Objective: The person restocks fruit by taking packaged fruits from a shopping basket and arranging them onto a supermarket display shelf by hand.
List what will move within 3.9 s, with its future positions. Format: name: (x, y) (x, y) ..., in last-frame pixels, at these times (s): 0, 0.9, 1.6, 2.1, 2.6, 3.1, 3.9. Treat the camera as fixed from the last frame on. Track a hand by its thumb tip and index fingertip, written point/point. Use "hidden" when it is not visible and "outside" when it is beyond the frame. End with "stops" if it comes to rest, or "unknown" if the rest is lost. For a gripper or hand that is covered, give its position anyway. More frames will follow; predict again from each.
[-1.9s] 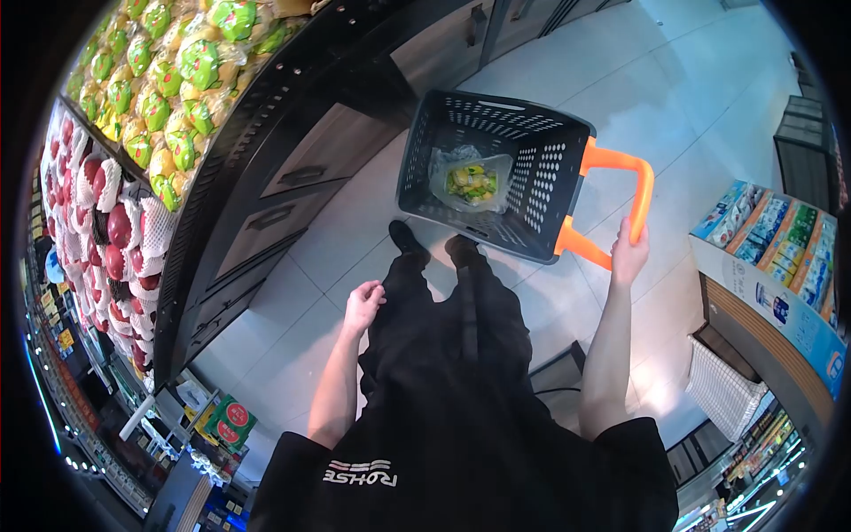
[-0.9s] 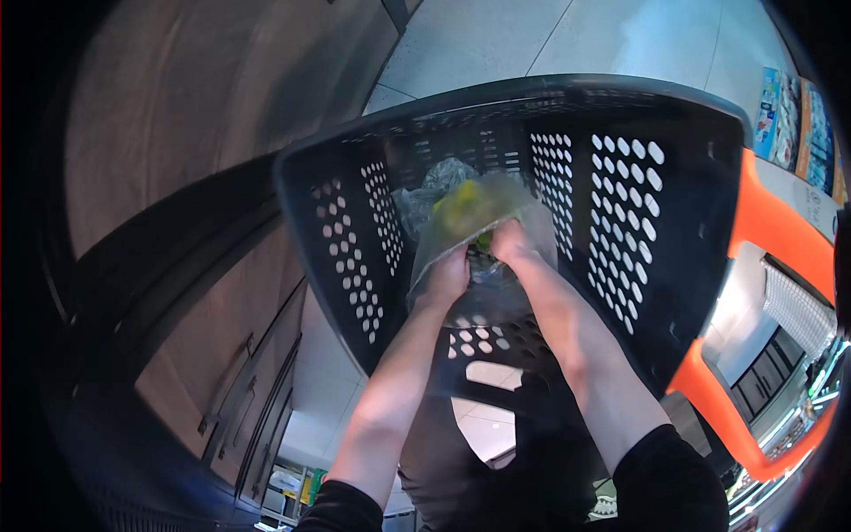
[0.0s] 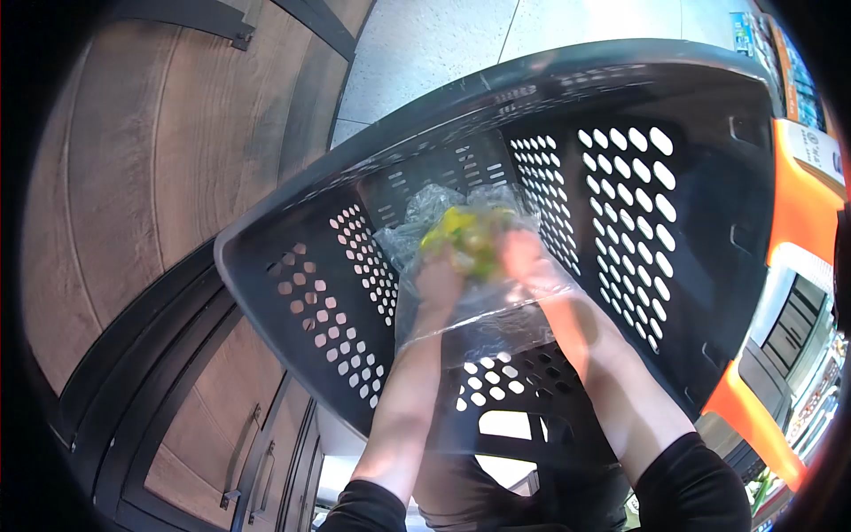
left hand: (458, 271)/(444, 237) outside/(296, 517) unknown
right hand: (505, 257)/(503, 241) outside unknown

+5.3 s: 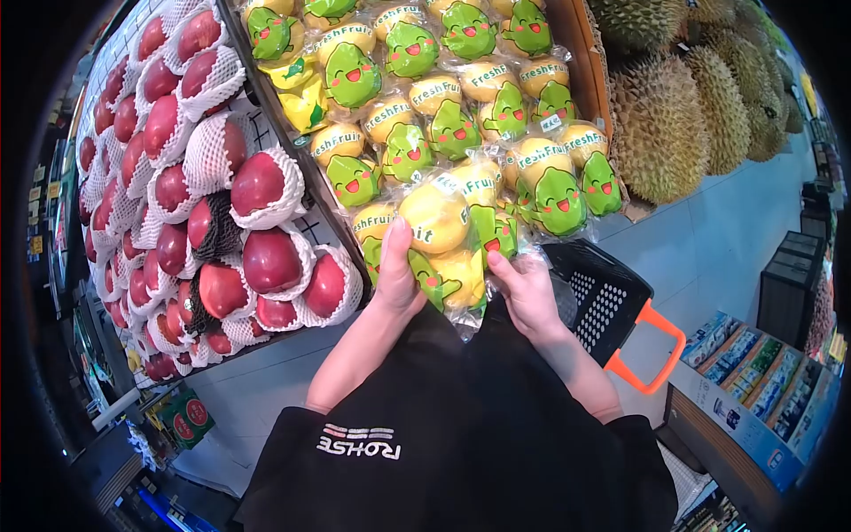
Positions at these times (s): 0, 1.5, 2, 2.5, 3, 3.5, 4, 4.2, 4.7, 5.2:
FreshFruit pack of two lemons: (443, 249) (428, 224) (444, 229) (452, 223) stops
FreshFruit pack of two lemons: (487, 213) (497, 198) (499, 195) (500, 194) (492, 193) (493, 201) (504, 196) (504, 196) (504, 196) (496, 198)
left hand: (393, 218)/(438, 196) (419, 197)/(401, 177) (447, 228)/(382, 193) (449, 219)/(408, 184) (443, 211)/(407, 180) (454, 240)/(406, 196) (440, 235)/(394, 194) (426, 235)/(390, 201) (441, 233)/(403, 196) (451, 233)/(402, 195)
right hand: (488, 256)/(487, 232) (500, 232)/(500, 209) (507, 231)/(509, 198) (504, 227)/(510, 187) (465, 210)/(473, 157) (489, 199)/(479, 159) (553, 171)/(568, 136) (555, 171)/(566, 137) (556, 170)/(565, 137) (498, 186)/(498, 151)

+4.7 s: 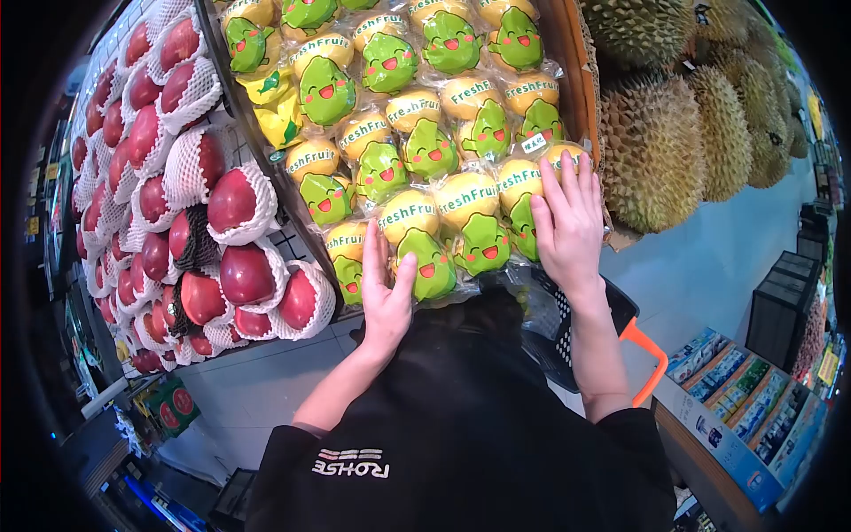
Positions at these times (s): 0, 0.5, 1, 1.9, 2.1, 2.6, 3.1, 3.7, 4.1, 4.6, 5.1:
left hand: (409, 259)/(373, 218) (418, 260)/(372, 218) (414, 252)/(373, 213) (362, 348)/(369, 327) (388, 363)/(397, 349) (407, 376)/(407, 355) (474, 386)/(470, 367) (532, 372)/(523, 361) (537, 308)/(534, 302) (533, 299)/(530, 293) (531, 299)/(527, 295)
right hand: (533, 199)/(546, 163) (467, 215)/(469, 178) (470, 213)/(474, 175) (406, 367)/(402, 354) (389, 389)/(388, 377) (423, 404)/(425, 388) (497, 418)/(498, 403) (564, 357)/(560, 352) (534, 314)/(532, 313) (532, 302)/(534, 297) (533, 300)/(538, 295)

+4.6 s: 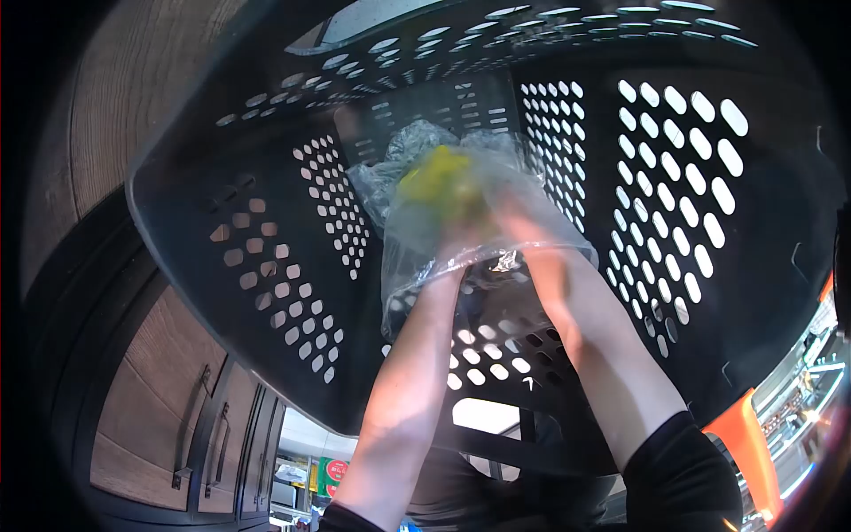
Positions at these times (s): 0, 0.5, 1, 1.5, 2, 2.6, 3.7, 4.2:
FreshFruit pack of two lemons: hidden hidden hidden (481, 352) hidden outside hidden hidden
left hand: (471, 193)/(460, 178) (469, 194)/(459, 185) (477, 210)/(469, 207) (417, 403)/(391, 360) unknown
right hand: (482, 190)/(484, 170) (483, 184)/(487, 160) (480, 194)/(488, 164) (489, 372)/(495, 285) unknown

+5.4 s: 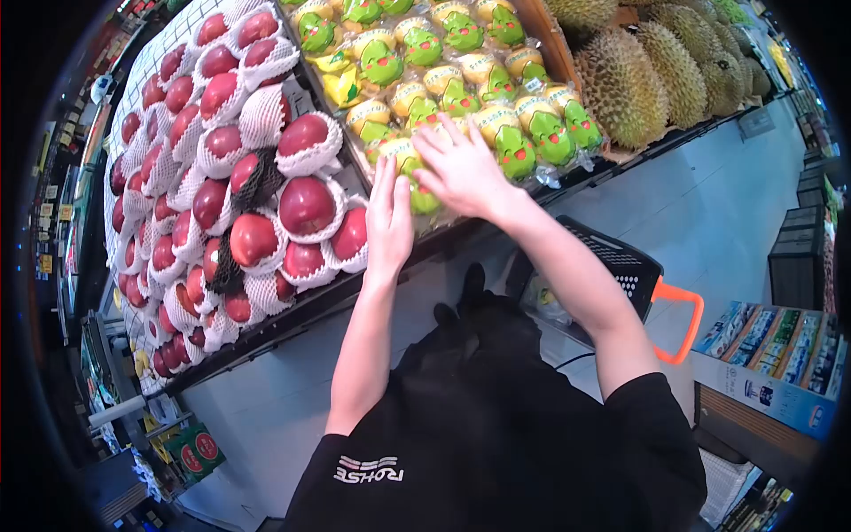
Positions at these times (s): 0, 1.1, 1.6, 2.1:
left hand: (402, 180)/(392, 158) (409, 320)/(409, 304) (410, 336)/(406, 321) (404, 333)/(404, 332)
right hand: (419, 174)/(419, 138) (418, 170)/(421, 134) (412, 360)/(412, 346) (476, 354)/(478, 346)

